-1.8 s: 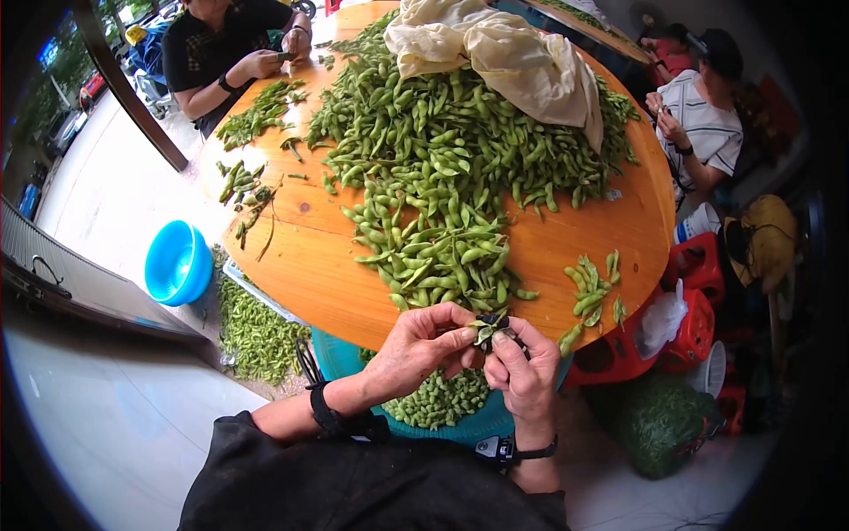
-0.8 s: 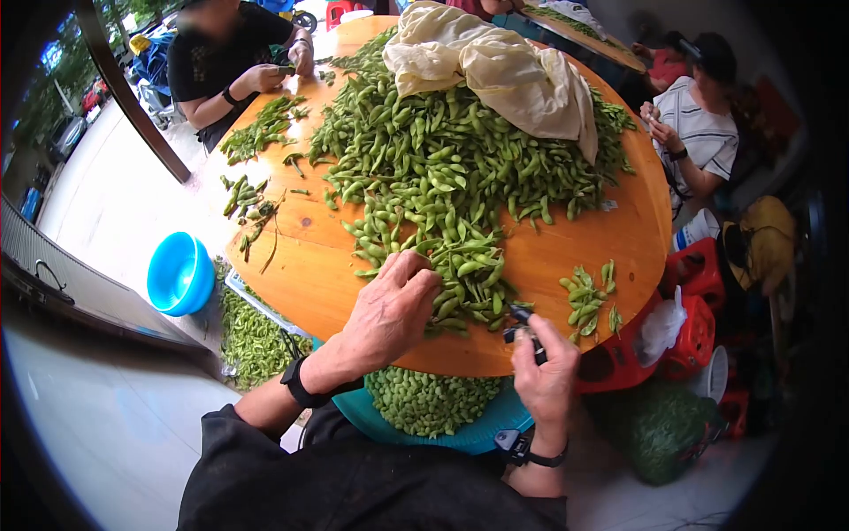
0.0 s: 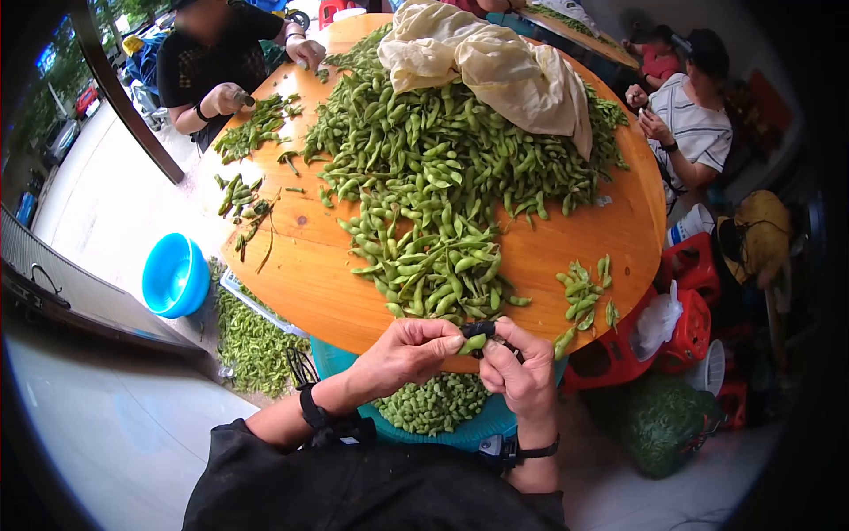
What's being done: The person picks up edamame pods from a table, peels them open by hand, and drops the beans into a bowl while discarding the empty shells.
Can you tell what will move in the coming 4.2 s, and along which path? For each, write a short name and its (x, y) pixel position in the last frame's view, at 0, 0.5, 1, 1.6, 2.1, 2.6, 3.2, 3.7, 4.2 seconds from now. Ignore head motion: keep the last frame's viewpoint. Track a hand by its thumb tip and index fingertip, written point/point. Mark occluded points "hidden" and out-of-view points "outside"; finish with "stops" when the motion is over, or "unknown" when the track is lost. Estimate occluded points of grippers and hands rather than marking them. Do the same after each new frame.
small black pod-shelling tool: (482, 331) (479, 336) (481, 333) (478, 339) (601, 301) (526, 312) (474, 328) (471, 338) (480, 345)
green edamame pod: (472, 344) (470, 345) (463, 336) (458, 342) (584, 303) hidden hidden hidden hidden
green edamame pod: hidden hidden hidden hidden hidden hidden (477, 324) (477, 341) (471, 341)
left hand: (453, 341)/(460, 356) (466, 343)/(453, 354) (453, 332)/(467, 338) (444, 343)/(465, 336) (451, 359)/(452, 345) (416, 306)/(414, 294) (459, 335)/(458, 331) (464, 344)/(465, 328) (461, 349)/(477, 327)
right hand: (486, 346)/(477, 334) (481, 350)/(477, 341) (476, 347)/(480, 337) (473, 353)/(477, 343) (593, 316)/(601, 301) (527, 326)/(529, 313) (485, 340)/(468, 323) (494, 342)/(480, 332) (478, 357)/(477, 346)

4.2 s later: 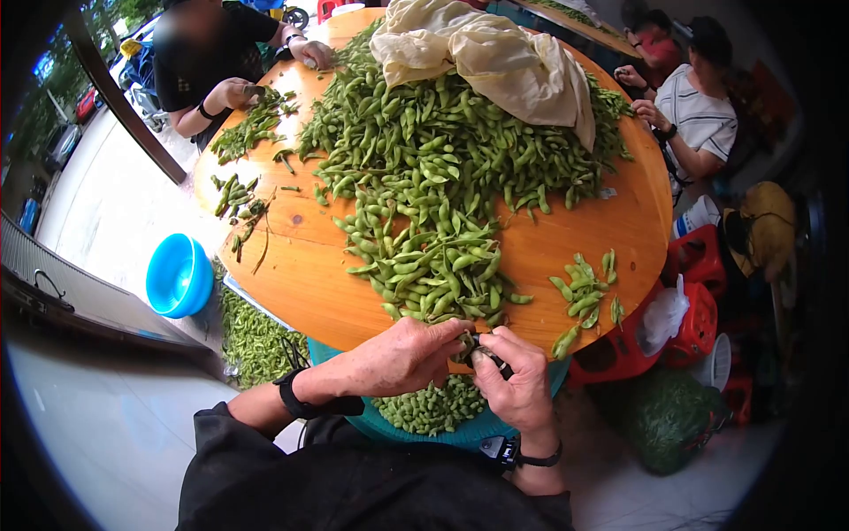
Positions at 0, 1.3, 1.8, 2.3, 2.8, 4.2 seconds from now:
small black pod-shelling tool: (478, 346) (484, 336) (592, 304) (495, 316) (481, 333) (565, 309)
green edamame pod: (468, 342) (466, 338) (578, 294) hidden hidden hidden
green edamame pod: hidden hidden hidden (485, 313) (479, 339) hidden
left hand: (458, 352)/(474, 328) (460, 334)/(472, 342) (464, 270)/(463, 255) (478, 323)/(472, 316) (469, 339)/(457, 328) (479, 281)/(474, 273)
right hand: (476, 359)/(475, 348) (477, 349)/(475, 336) (585, 319)/(593, 300) (499, 330)/(485, 308) (496, 343)/(479, 328) (565, 325)/(572, 303)

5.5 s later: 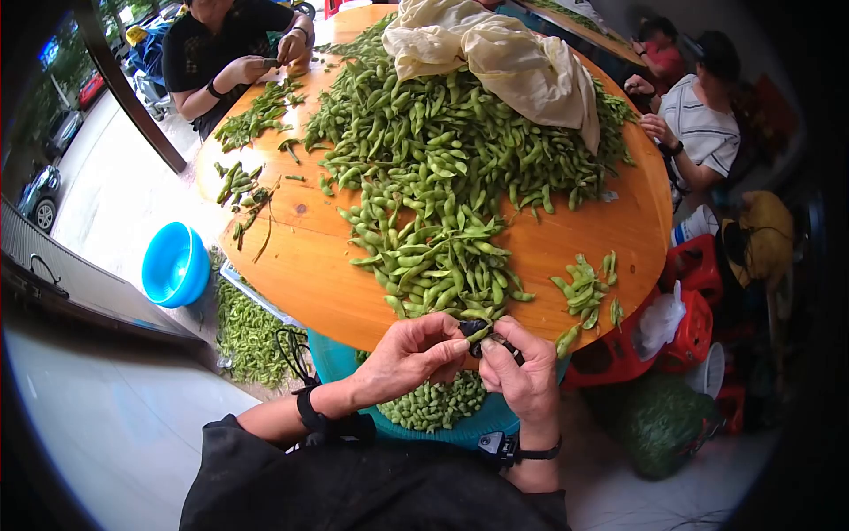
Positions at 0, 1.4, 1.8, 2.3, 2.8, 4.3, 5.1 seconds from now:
small black pod-shelling tool: (475, 331) (471, 358) (480, 359) (496, 378) (515, 362) (488, 378) (496, 392)
small cluster of edamame pods: (479, 335) (465, 345) (463, 352) (472, 375) (462, 351) (472, 364) (460, 400)
left hand: (464, 346)/(465, 352) (458, 355)/(471, 341) (455, 369)/(465, 379) (447, 394)/(452, 389) (456, 368)/(451, 357) (463, 381)/(460, 386) (435, 371)/(453, 342)
right hand: (485, 345)/(473, 337) (465, 371)/(470, 356) (472, 370)/(477, 356) (488, 393)/(490, 381) (517, 370)/(520, 356) (482, 382)/(478, 373) (487, 405)/(487, 391)

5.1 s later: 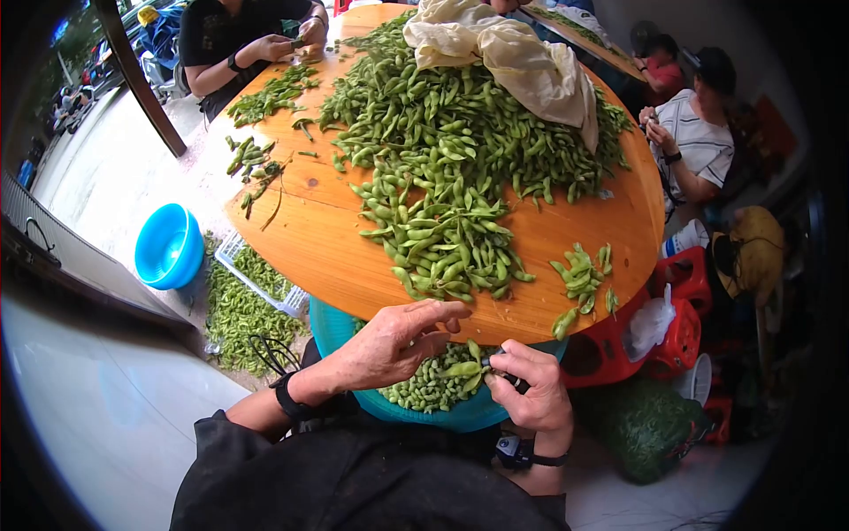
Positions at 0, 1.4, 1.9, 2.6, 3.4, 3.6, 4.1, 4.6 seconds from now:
small black pod-shelling tool: (501, 364) (486, 344) (491, 347) (585, 323) (479, 321) (449, 308) (479, 320) (546, 309)
small cluster of edamame pods: (468, 368) (478, 339) (473, 335) (564, 314) (559, 311) (559, 311) (559, 311) hidden
green edamame pod: hidden hidden hidden hidden (433, 312) (442, 322) (455, 335) hidden
left hand: (443, 338)/(463, 309) (476, 369)/(468, 366) (471, 346)/(474, 369) (450, 406)/(463, 398) (416, 309)/(423, 300) (422, 322)/(424, 314) (431, 320)/(435, 311) (445, 290)/(458, 278)
right hand: (493, 377)/(493, 362) (490, 359)/(480, 351) (486, 360)/(486, 347) (579, 332)/(582, 320) (476, 337)/(479, 322) (441, 330)/(449, 307) (472, 337)/(477, 324) (543, 320)/(547, 306)

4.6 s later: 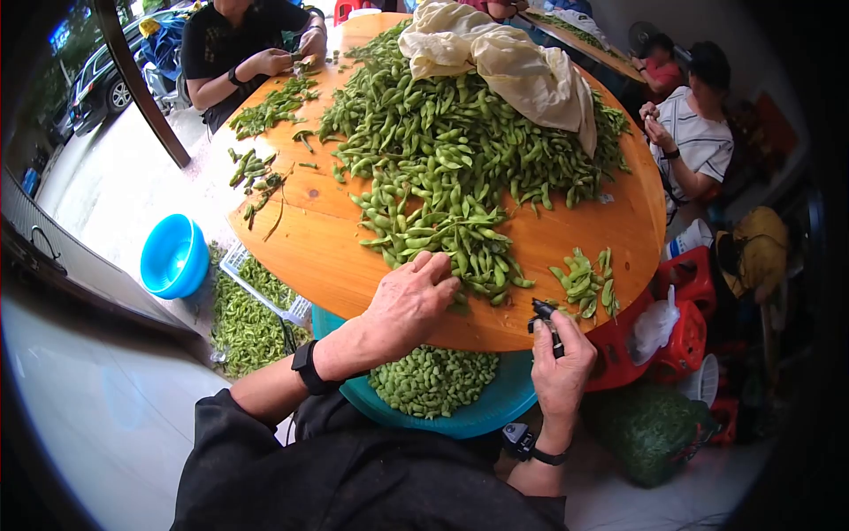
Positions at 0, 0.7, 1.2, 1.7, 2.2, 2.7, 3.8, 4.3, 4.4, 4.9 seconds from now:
small black pod-shelling tool: (544, 315) (483, 320) (479, 330) (480, 332) (479, 332) (490, 356) (475, 335) (514, 330) (518, 327) (512, 312)
green edamame pod: hidden (480, 332) (485, 327) (481, 330) (478, 339) (477, 352) (459, 337) (505, 332) (512, 328) (508, 314)
left hand: (443, 298)/(456, 285) (466, 346)/(465, 334) (464, 345)/(469, 333) (461, 348)/(466, 333) (475, 355)/(472, 335) (473, 352)/(469, 353) (458, 344)/(482, 326) (466, 353)/(486, 347) (466, 359)/(485, 354) (474, 369)/(475, 361)
right hand: (541, 325)/(545, 311) (486, 336)/(474, 321) (489, 345)/(476, 325) (481, 347)/(471, 333) (483, 348)/(473, 344) (477, 365)/(471, 357) (472, 352)/(475, 337) (516, 339)/(507, 333) (524, 336)/(513, 329) (521, 319)/(508, 307)

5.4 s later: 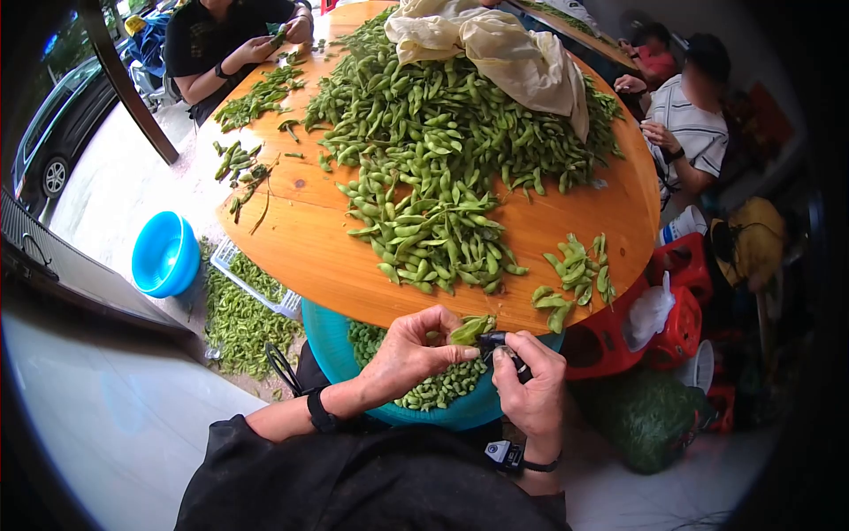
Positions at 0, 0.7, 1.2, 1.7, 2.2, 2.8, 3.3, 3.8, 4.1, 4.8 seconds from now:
small black pod-shelling tool: (492, 342) (499, 317) (509, 308) (486, 342) (493, 348) (490, 350) (477, 355) (509, 359) (517, 367) (484, 347)
sprig of several edamame pods: (471, 331) (469, 329) (468, 324) (463, 333) (470, 338) (469, 340) (468, 333) (483, 345) (486, 362) (477, 323)
left hand: (473, 351)/(462, 336) (460, 340)/(458, 336) (466, 349)/(471, 354) (461, 357)/(458, 353) (459, 364)/(463, 363) (457, 347)/(463, 370) (445, 345)/(451, 360) (439, 392)/(455, 388) (453, 368)/(459, 340) (461, 348)/(458, 345)
right hand: (497, 356)/(499, 346) (484, 339)/(496, 310) (489, 327)/(489, 310) (483, 352)/(477, 341) (492, 354)/(480, 340) (475, 360)/(471, 349) (474, 358)/(472, 340) (490, 363)/(491, 352) (498, 369)/(496, 361) (488, 362)/(490, 349)

